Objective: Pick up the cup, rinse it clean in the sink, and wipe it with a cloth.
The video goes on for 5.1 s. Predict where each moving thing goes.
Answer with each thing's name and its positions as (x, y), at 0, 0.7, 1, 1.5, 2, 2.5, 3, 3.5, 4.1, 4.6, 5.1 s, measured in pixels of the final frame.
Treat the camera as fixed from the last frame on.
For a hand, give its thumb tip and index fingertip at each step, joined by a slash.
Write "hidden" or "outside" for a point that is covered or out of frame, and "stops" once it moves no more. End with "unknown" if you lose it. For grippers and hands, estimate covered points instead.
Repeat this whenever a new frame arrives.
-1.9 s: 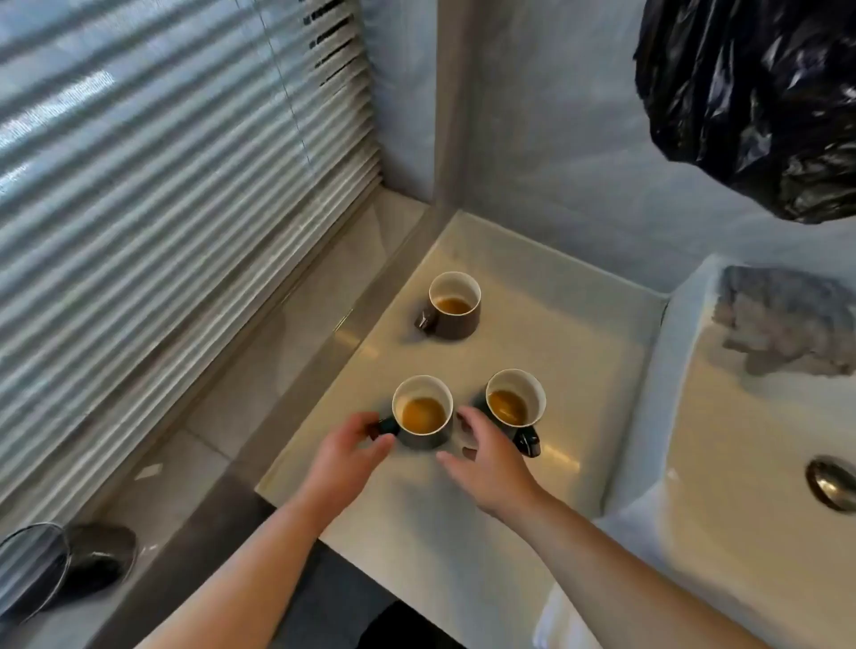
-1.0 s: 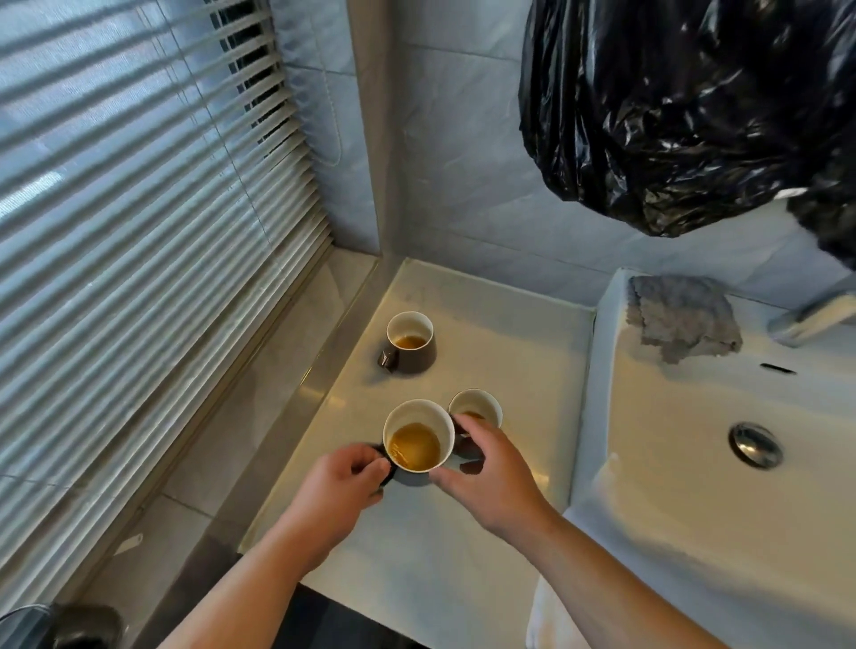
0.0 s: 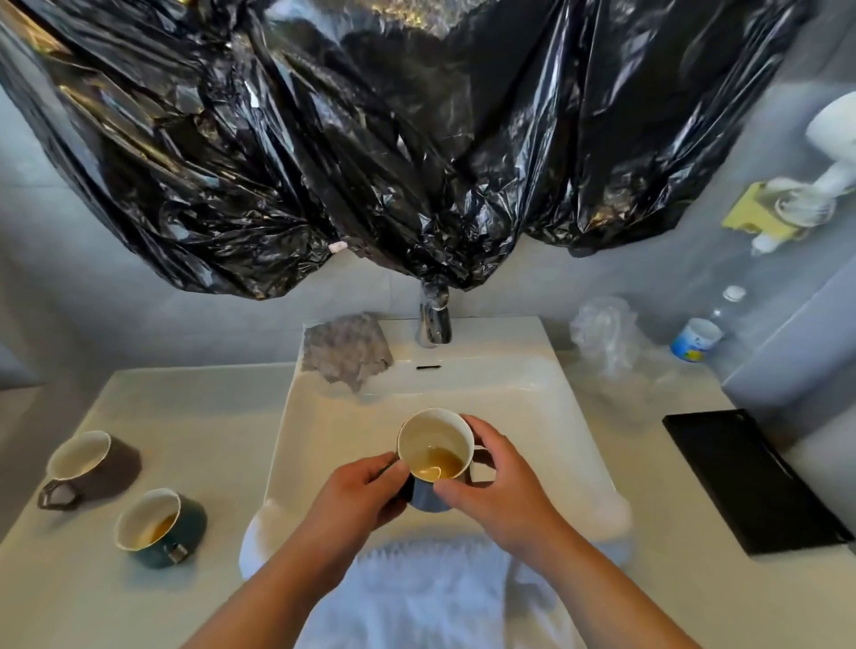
dark green mug with white interior: (435, 459) (433, 383) (437, 378) (440, 375) (443, 381) (458, 376) (440, 373) (422, 368) (440, 385) (434, 393) (434, 388)
left hand: (409, 463)/(426, 481) (408, 382)/(412, 400) (411, 378)/(418, 391) (414, 372)/(424, 380) (409, 380)/(421, 394) (420, 389)/(443, 387) (411, 369)/(421, 380) (403, 355)/(399, 373) (417, 379)/(416, 391) (399, 394)/(407, 381) (411, 385)/(416, 369)
right hand: (433, 482)/(447, 421) (439, 317)/(437, 301) (438, 317)/(436, 302) (432, 298)/(437, 286) (471, 332)/(468, 319) (451, 368)/(460, 336) (449, 371)/(455, 340) (433, 380)/(436, 350) (458, 360)/(438, 389) (449, 381)/(436, 366) (445, 379)/(437, 368)

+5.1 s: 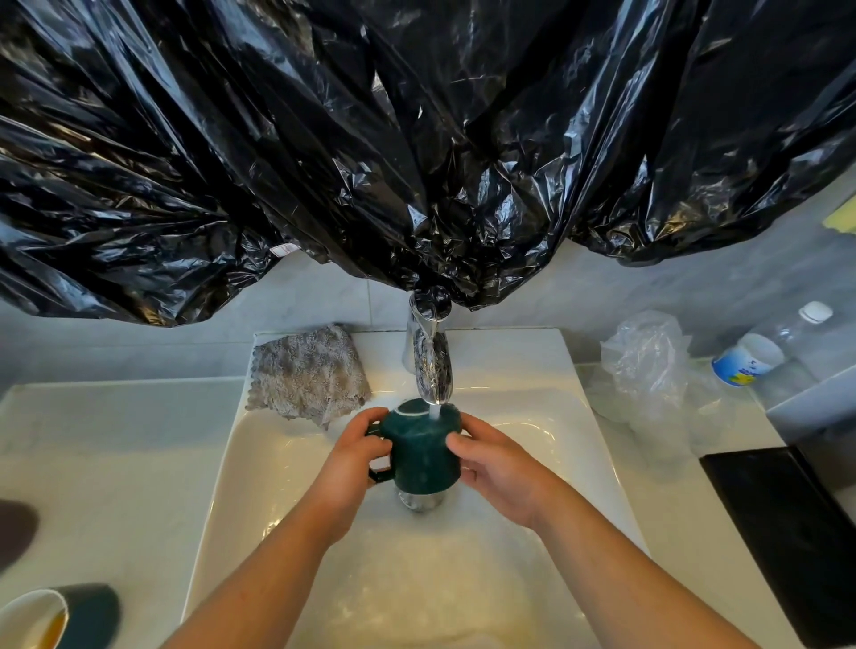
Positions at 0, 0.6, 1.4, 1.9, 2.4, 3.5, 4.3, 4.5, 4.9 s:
dark green mug with white interior: (424, 447) (428, 444) (433, 447) (423, 445) (427, 460) (450, 445) (436, 444) (427, 443) (432, 434)
left hand: (392, 443)/(401, 418) (441, 433)/(420, 425) (386, 403)/(408, 440) (383, 403)/(399, 442) (380, 403)/(398, 444) (415, 421)/(441, 433) (400, 423)/(434, 434) (394, 419)/(416, 421) (402, 410)/(420, 405)
right hand: (440, 436)/(429, 415) (458, 416)/(424, 413) (442, 424)/(426, 412) (424, 411)/(424, 405) (434, 413)/(422, 409) (468, 397)/(458, 410) (459, 403)/(442, 396) (458, 412)/(431, 404) (460, 417)/(435, 405)

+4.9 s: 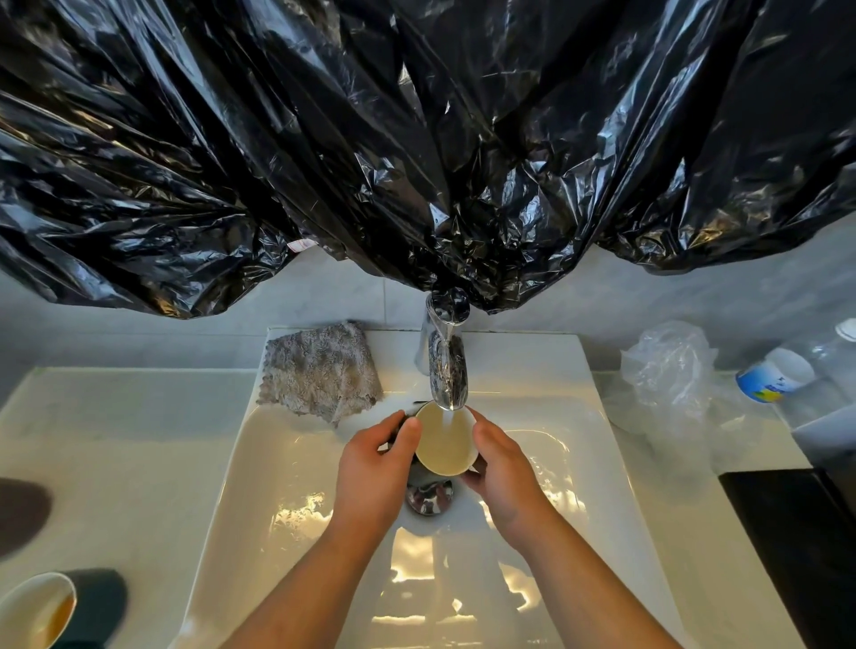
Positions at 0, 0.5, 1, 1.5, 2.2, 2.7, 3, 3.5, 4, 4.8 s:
dark green mug with white interior: (444, 439) (439, 453) (431, 459) (434, 457) (442, 452) (443, 446) (437, 451) (443, 452) (431, 463) (424, 468)
left hand: (415, 413)/(433, 410) (384, 431)/(394, 414) (411, 428)/(427, 428) (420, 434)/(431, 418) (414, 410)/(434, 418) (442, 440)/(435, 417) (426, 419)/(434, 426) (400, 415)/(424, 417) (420, 434)/(419, 434) (397, 436)/(414, 443)
right hand: (473, 423)/(448, 409) (475, 421)/(450, 422) (446, 489)/(443, 417) (458, 425)/(437, 441) (450, 452)/(456, 410) (475, 414)/(448, 434) (453, 444)/(452, 409) (455, 433)/(450, 415) (485, 386)/(481, 349) (496, 415)/(489, 409)

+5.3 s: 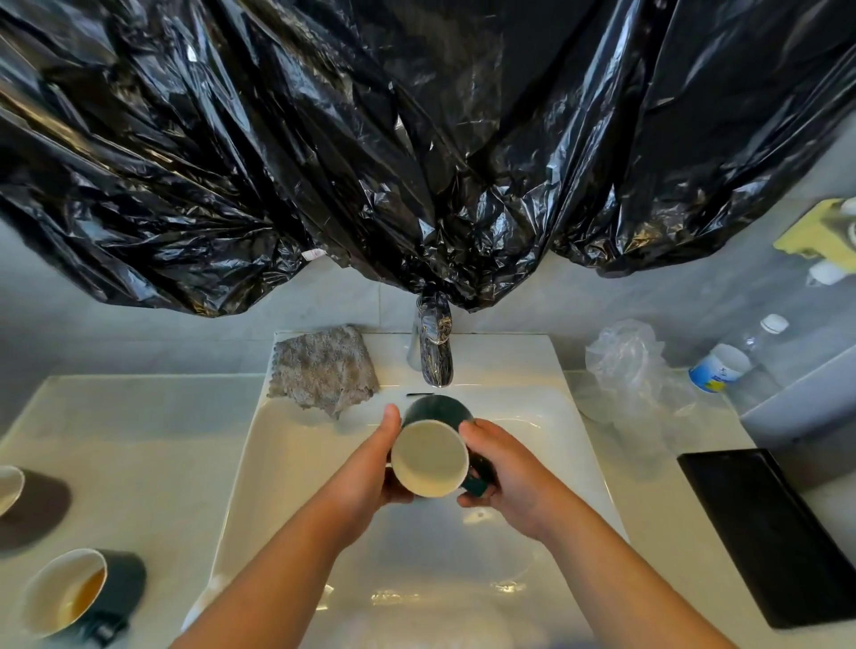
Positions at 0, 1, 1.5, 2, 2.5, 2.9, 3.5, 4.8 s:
dark green mug with white interior: (433, 447) (426, 415) (431, 380) (430, 376) (418, 376) (326, 425) (260, 432) (470, 492)
grey cloth: (322, 369) (322, 369) (322, 369) (322, 369) (322, 369) (322, 369) (315, 364) (537, 421)
left hand: (396, 406)/(435, 431) (419, 457)/(410, 370) (419, 446)/(418, 340) (422, 439)/(421, 332) (409, 440)/(410, 336) (319, 416)/(332, 404) (232, 411)/(258, 409) (433, 425)/(446, 446)
right hand: (452, 422)/(442, 430) (435, 451)/(435, 356) (436, 436)/(446, 336) (432, 430)/(441, 334) (420, 429)/(424, 336) (344, 421)/(333, 409) (342, 364)/(346, 367) (551, 379)/(541, 386)

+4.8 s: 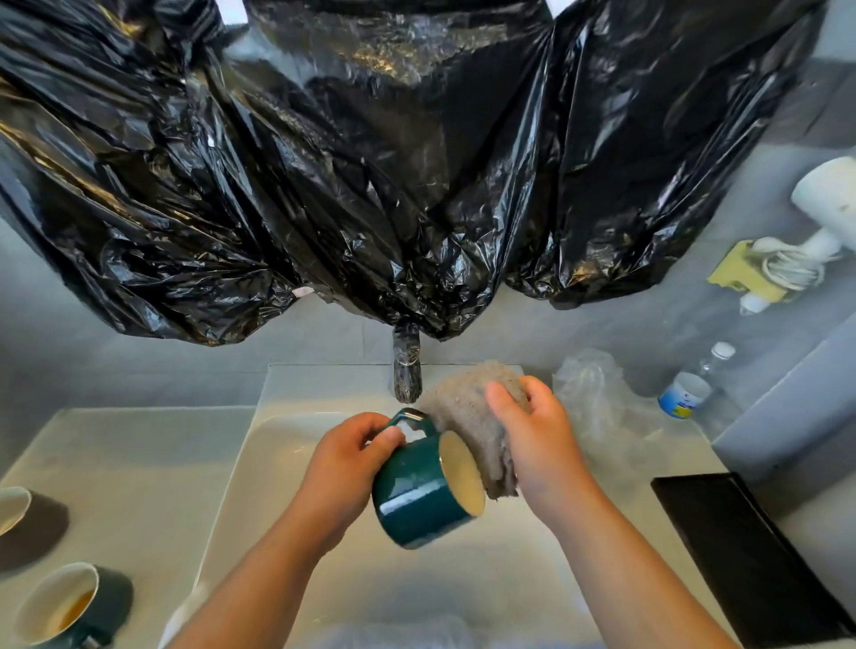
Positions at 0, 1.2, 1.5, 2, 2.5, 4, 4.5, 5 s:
dark green mug with white interior: (427, 488) (424, 459) (427, 493) (427, 566) (428, 547) (426, 567) (446, 545) (443, 549)
grey cloth: (475, 418) (451, 484) (460, 508) (454, 555) (447, 564) (442, 576) (444, 556) (445, 554)
left hand: (396, 431)/(406, 447) (413, 432)/(423, 413) (423, 475)/(425, 441) (426, 559)/(435, 512) (430, 541)/(439, 497) (420, 553)/(437, 527) (432, 574)/(438, 481) (420, 541)/(443, 553)
right hand: (487, 383)/(482, 391) (422, 475)/(391, 453) (442, 516)/(411, 488) (444, 575)/(407, 537) (419, 554)/(389, 535) (411, 574)/(384, 574) (432, 544)/(417, 558) (439, 534)/(416, 569)

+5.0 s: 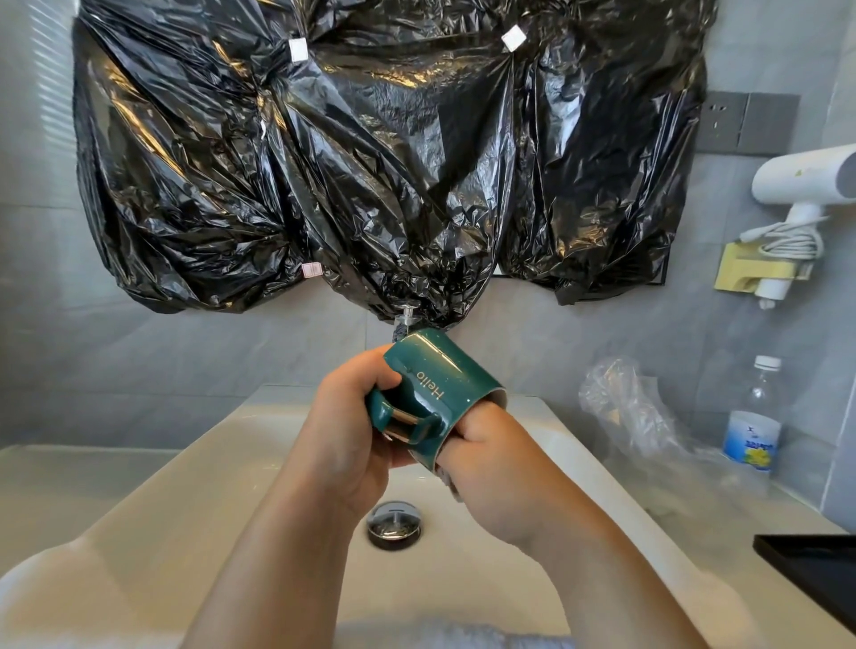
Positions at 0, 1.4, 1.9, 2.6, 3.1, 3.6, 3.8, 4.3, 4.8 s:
dark green mug with white interior: (439, 392) (436, 386) (438, 391) (434, 385) (437, 382) (434, 368) (425, 373) (408, 366) (449, 370)
grey cloth: (448, 483) (463, 470) (441, 488) (434, 496) (437, 489) (444, 446) (428, 473) (440, 466) (452, 458)
left hand: (408, 391)/(437, 383) (399, 390)/(423, 381) (432, 351)/(432, 361) (430, 349)/(420, 344) (421, 350)/(438, 348) (407, 334)/(448, 338) (408, 333)/(435, 335) (387, 330)/(401, 330) (420, 335)/(434, 333)
right hand: (438, 448)/(402, 448) (426, 422)/(393, 385) (422, 441)/(394, 443) (421, 430)/(395, 428) (416, 432)/(399, 459) (420, 386)/(406, 344) (418, 410)/(388, 398) (413, 412)/(394, 361) (431, 394)/(422, 368)

